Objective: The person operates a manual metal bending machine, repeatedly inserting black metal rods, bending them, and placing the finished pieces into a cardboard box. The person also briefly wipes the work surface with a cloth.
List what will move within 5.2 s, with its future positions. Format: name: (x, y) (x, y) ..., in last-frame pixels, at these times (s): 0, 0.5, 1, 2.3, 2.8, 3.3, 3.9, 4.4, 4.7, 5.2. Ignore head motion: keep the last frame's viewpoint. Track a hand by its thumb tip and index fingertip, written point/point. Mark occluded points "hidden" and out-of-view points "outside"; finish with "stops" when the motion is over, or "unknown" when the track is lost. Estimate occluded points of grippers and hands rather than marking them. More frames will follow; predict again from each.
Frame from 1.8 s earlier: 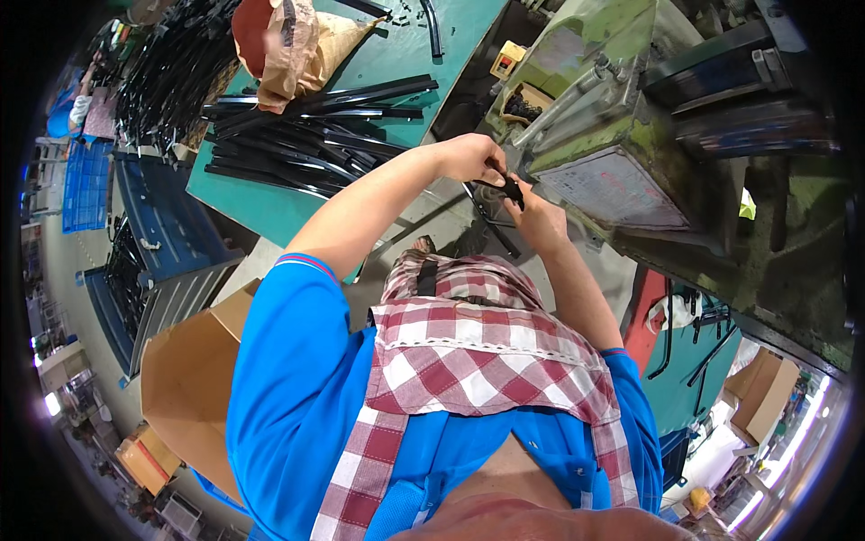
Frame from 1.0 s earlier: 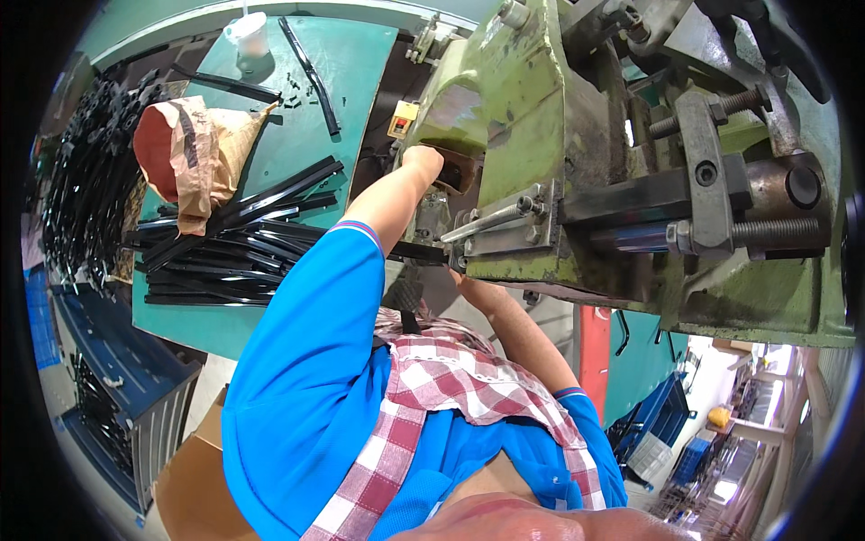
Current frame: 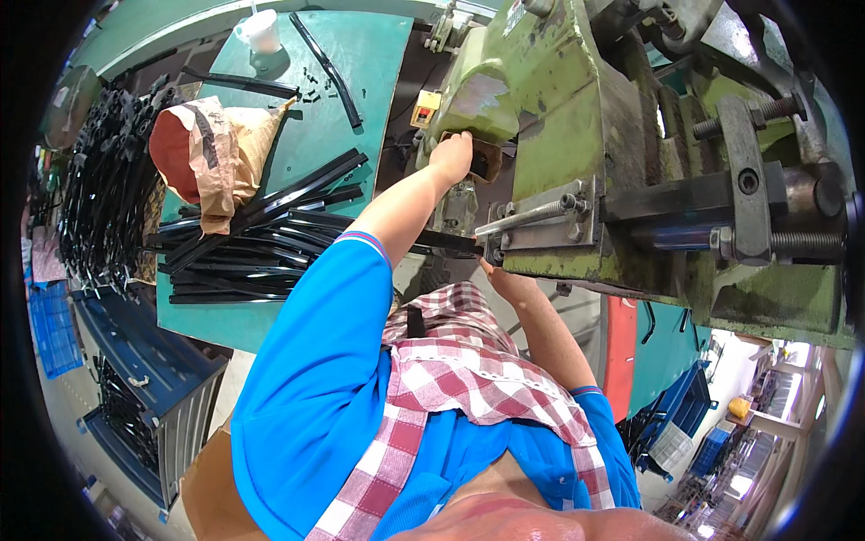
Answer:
black metal tube frame: (446, 243) (446, 243) (467, 273) (393, 256) (385, 256) (386, 246) (460, 245) (448, 239) (477, 273) (644, 322)
left hand: (464, 149)/(463, 149) (459, 158)/(457, 161) (466, 156)/(462, 159) (483, 253)/(472, 238) (487, 255)/(473, 249) (478, 260)/(457, 249) (463, 263)/(440, 256) (450, 259)/(431, 258) (460, 297)/(459, 303) (575, 399)/(567, 389)
right hand: (481, 254)/(481, 238) (494, 253)/(494, 237) (519, 284)/(516, 265) (489, 262)/(497, 239) (487, 262)/(493, 245) (473, 257)/(482, 242) (488, 256)/(486, 235) (491, 248)/(493, 230) (532, 263)/(523, 253) (662, 376)/(664, 376)

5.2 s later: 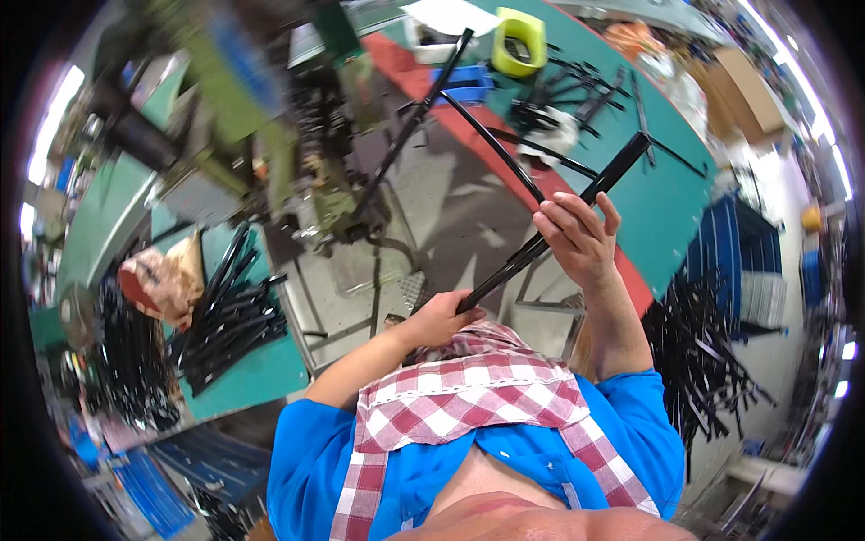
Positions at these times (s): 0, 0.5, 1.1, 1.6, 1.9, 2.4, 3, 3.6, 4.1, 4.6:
black metal tube frame: (507, 183) (554, 202) (743, 257) (721, 213) (739, 209) hidden hidden hidden hidden hidden
thin bent black rod: (551, 153) (551, 153) (551, 153) (551, 153) (551, 153) (551, 153) (551, 153) (551, 153) (621, 143) (363, 240)
left hand: (484, 315)/(472, 308) (475, 260)/(466, 252) (595, 264)/(610, 252) (602, 247)/(608, 235) (598, 257)/(602, 245) (672, 313)/(677, 304) (573, 295)/(573, 283) (528, 235)/(520, 223) (426, 246)/(419, 235) (323, 248)/(320, 255)
right hand: (550, 222)/(541, 220) (675, 231)/(651, 203) (791, 308)/(774, 312) (724, 224)/(739, 223) (776, 238)/(786, 239) (807, 381)/(824, 378) (656, 209)/(655, 201) (569, 109)/(565, 105) (574, 113)/(582, 105) (343, 253)/(353, 254)

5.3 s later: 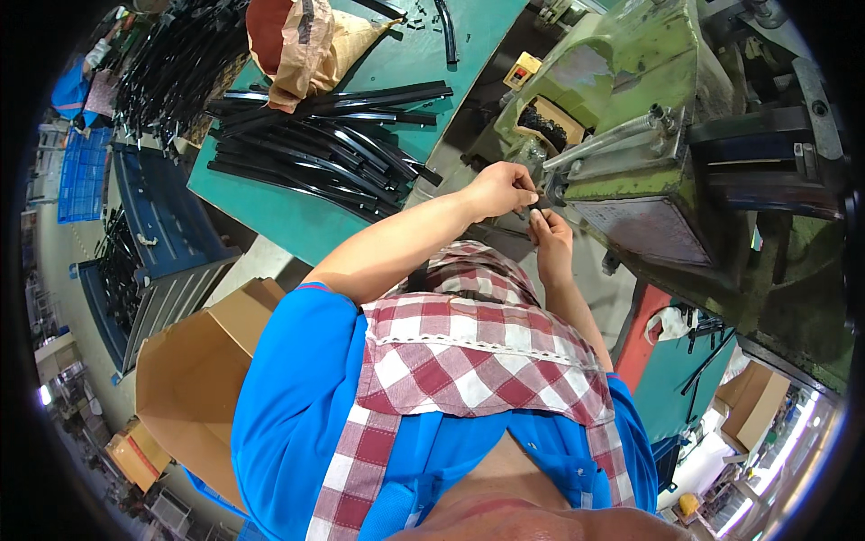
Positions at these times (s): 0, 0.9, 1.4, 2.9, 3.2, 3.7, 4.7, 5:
thin bent black rod: (531, 211) (527, 219) (501, 205) (501, 205) (501, 205) (515, 208) hidden hidden
curved black metal tube: hidden (306, 177) (295, 175) (561, 192) (558, 192) (530, 190) (494, 166) (489, 161)
left hand: (530, 202)/(532, 195) (347, 206)/(355, 190) (338, 190)/(348, 176) (535, 178)/(514, 176) (531, 183)/(515, 178) (519, 185)/(500, 183) (535, 109)/(532, 112) (538, 108)/(535, 111)
right hand: (534, 211)/(529, 225) (545, 212)/(545, 209) (552, 223)/(552, 214) (613, 240)/(619, 225) (605, 240)/(612, 225) (528, 206)/(537, 181) (532, 192)/(531, 180) (533, 186)/(536, 174)

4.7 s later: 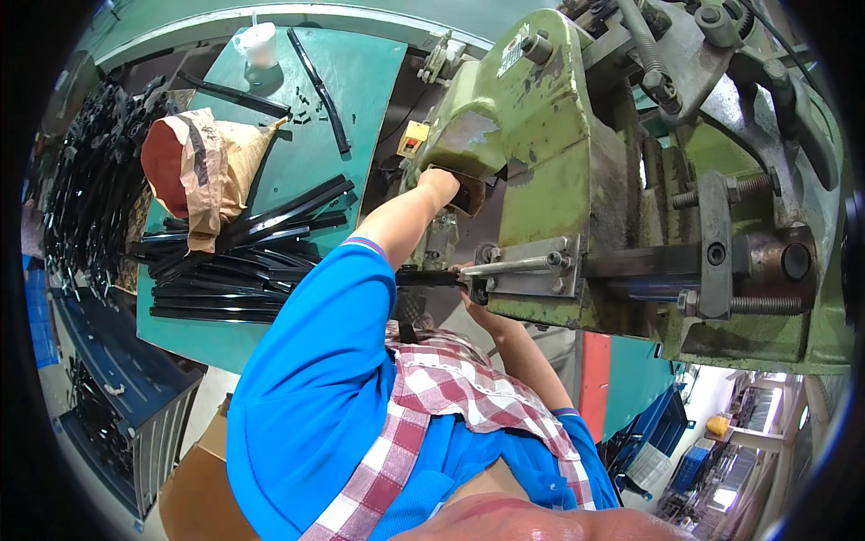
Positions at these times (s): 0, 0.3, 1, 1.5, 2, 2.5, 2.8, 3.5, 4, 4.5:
thin bent black rod: hidden hidden hidden hidden (426, 304) (436, 299) (442, 296) (454, 290) (455, 287) (450, 285)
curved black metal tube: (427, 279) (422, 282) (417, 302) (443, 309) (352, 315) (332, 317) (335, 325) (452, 292) (359, 295) (363, 308)
left hand: (447, 189)/(444, 192) (450, 191)/(448, 193) (461, 267)/(462, 262) (465, 297)/(450, 287) (459, 295)/(448, 286) (449, 299)/(440, 293) (458, 299)/(446, 293) (451, 298)/(434, 289) (451, 300)/(427, 287) (455, 298)/(434, 284)
right hand: (467, 283)/(463, 273) (468, 283)/(467, 271) (482, 291)/(486, 270) (481, 309)/(482, 289) (465, 301)/(467, 294) (449, 299)/(455, 281) (468, 303)/(467, 288) (466, 294)/(471, 274) (473, 293)/(477, 279) (520, 291)/(542, 274)

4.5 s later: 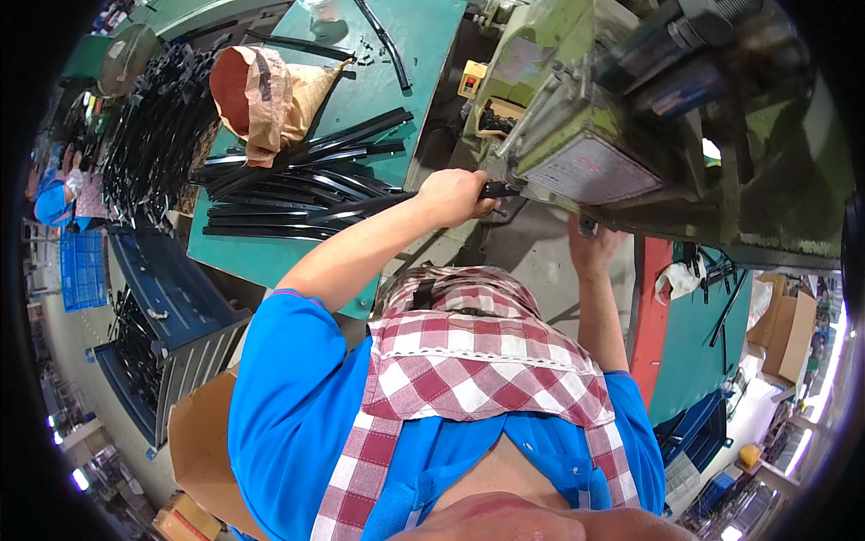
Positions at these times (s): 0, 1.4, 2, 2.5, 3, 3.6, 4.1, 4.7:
thin bent black rod: (497, 208) (557, 281) (536, 274) (533, 267) (546, 251) (519, 219) (531, 221) (530, 223)
curved black metal tube: (399, 202) (494, 264) (470, 247) (472, 251) (484, 241) (471, 248) (507, 235) (450, 244)
left hand: (498, 209)/(477, 194) (483, 205)/(477, 202) (507, 122)/(507, 125) (512, 138)/(513, 134) (521, 209)/(504, 208) (504, 206)/(499, 206) (508, 210)/(503, 206) (340, 257)/(340, 253)
right hand: (570, 220)/(593, 202) (561, 293)/(567, 287) (535, 289)/(542, 286) (536, 278)/(540, 268) (549, 262)/(552, 245) (517, 227)/(517, 213) (528, 229)/(534, 219) (533, 232)/(535, 216)

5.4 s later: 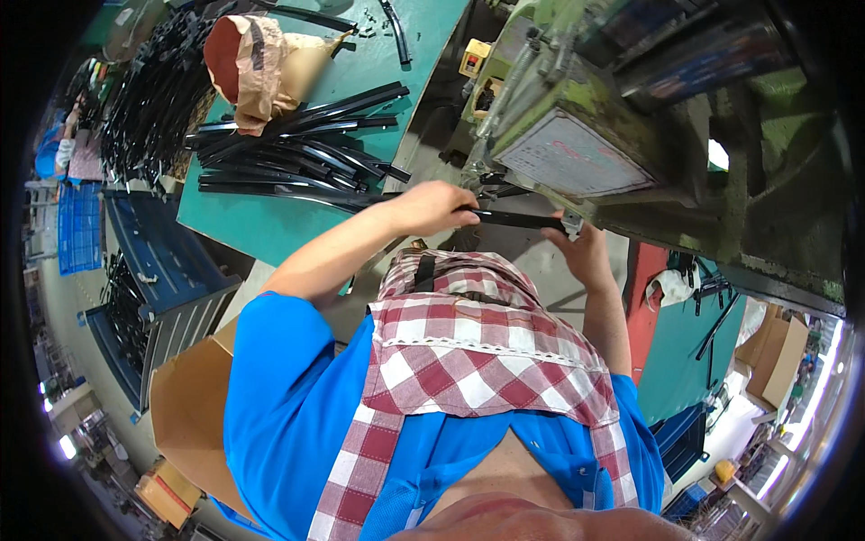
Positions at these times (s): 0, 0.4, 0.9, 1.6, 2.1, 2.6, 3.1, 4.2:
thin bent black rod: (496, 197) (486, 194) (486, 194) (475, 195) (488, 197) hidden hidden hidden
curved black metal tube: (426, 211) (425, 208) (425, 208) (416, 205) (462, 204) (407, 208) hidden (429, 197)
curved black metal tube: (419, 207) (459, 154) (482, 177) (396, 182) (381, 172) (444, 171) (445, 147) (431, 162)
left hand: (471, 221)/(471, 209) (494, 177)/(483, 165) (488, 176)/(474, 173) (478, 178)/(462, 182) (494, 188)/(477, 178) (496, 133)/(491, 127) (498, 100)/(498, 105) (488, 168)/(494, 161)
right hand: (549, 231)/(555, 219) (602, 206)/(596, 208) (618, 176)/(612, 165) (530, 188)/(529, 176) (525, 196)/(534, 177) (498, 198)/(504, 178) (497, 188)/(501, 170) (508, 205)/(518, 180)

